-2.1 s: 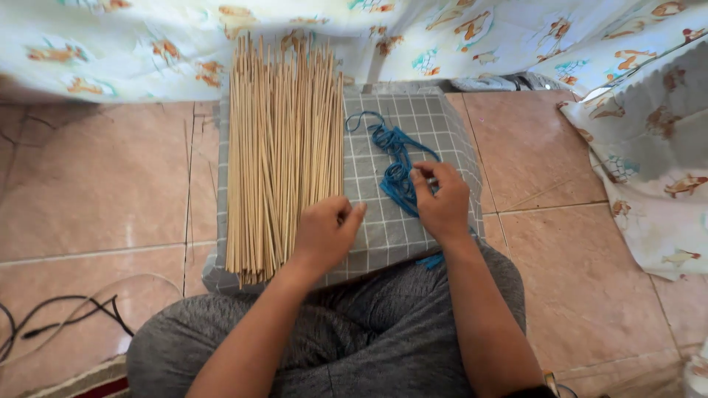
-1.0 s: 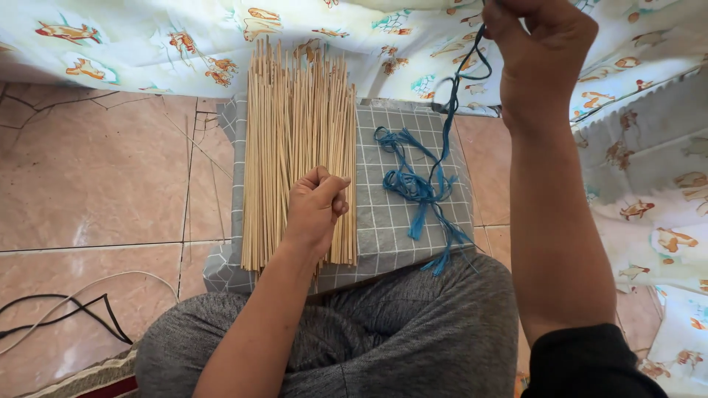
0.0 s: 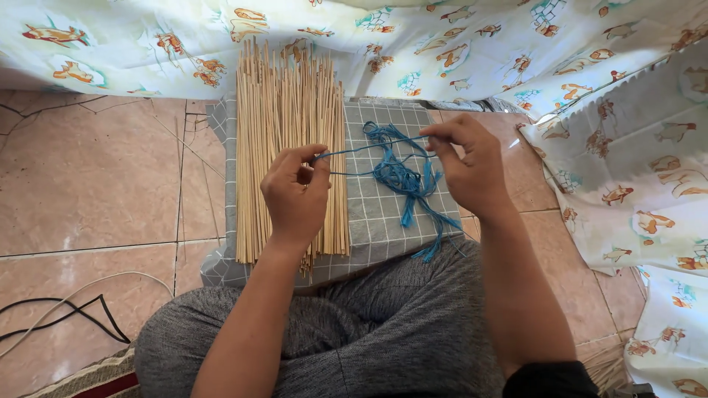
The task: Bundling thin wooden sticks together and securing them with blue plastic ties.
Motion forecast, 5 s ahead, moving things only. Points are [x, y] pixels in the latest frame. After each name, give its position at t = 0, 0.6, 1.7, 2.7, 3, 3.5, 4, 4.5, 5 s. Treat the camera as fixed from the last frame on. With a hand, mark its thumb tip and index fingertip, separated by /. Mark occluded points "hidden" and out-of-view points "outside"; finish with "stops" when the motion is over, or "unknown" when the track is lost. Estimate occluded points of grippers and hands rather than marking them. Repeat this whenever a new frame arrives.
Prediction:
blue plastic tie: [371, 147] [376, 169] [352, 181] stops
bundle of thin wooden sticks: hidden hidden hidden [255, 166] [255, 166] [252, 164] [251, 162] [251, 154] [252, 151]
left hand: [323, 155]/[325, 149] [347, 162]/[351, 154] [265, 176]/[240, 167] [266, 176]/[241, 181] [266, 177]/[245, 182] [261, 176]/[238, 173] [255, 177]/[237, 172] [260, 175]/[246, 169] [264, 165]/[263, 165]
right hand: [433, 137]/[421, 135] [440, 158]/[436, 154] [411, 185]/[393, 162] [388, 205]/[384, 184] stops

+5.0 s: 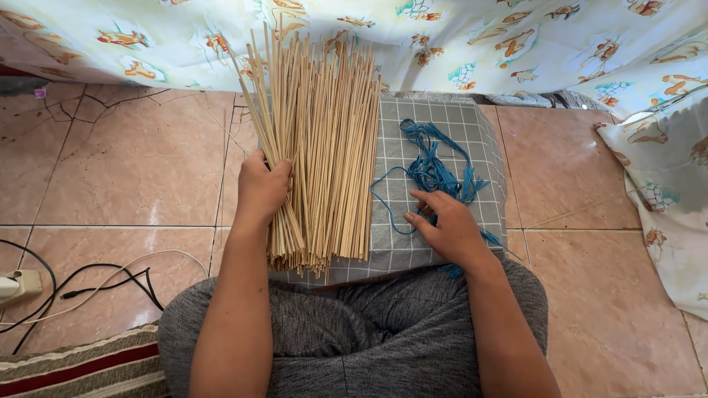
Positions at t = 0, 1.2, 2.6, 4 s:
bundle of thin wooden sticks: [274, 153] [279, 150] [542, 113] [526, 130]
left hand: [284, 167]/[285, 166] [303, 151]/[293, 155] [456, 217]/[442, 190] [423, 217]/[408, 225]
right hand: [409, 216]/[411, 193] [409, 217]/[411, 193] [426, 194]/[449, 93] [414, 164]/[411, 148]

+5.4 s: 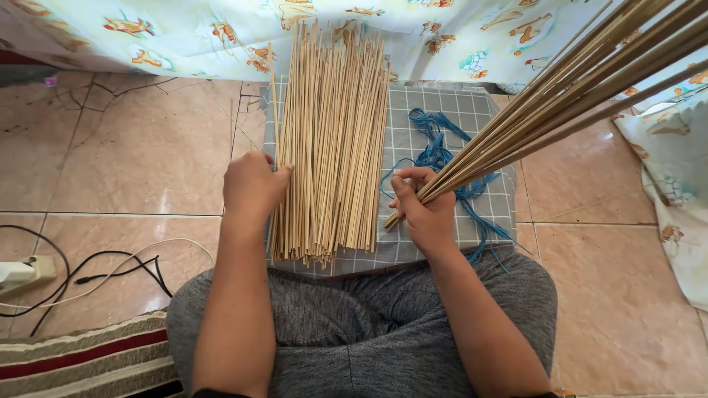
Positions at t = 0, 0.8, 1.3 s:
small bunch of thin wooden sticks: [279, 155] [283, 149] [279, 139]
left hand: [286, 173]/[270, 167] [285, 168]/[278, 165] [283, 158]/[278, 154]

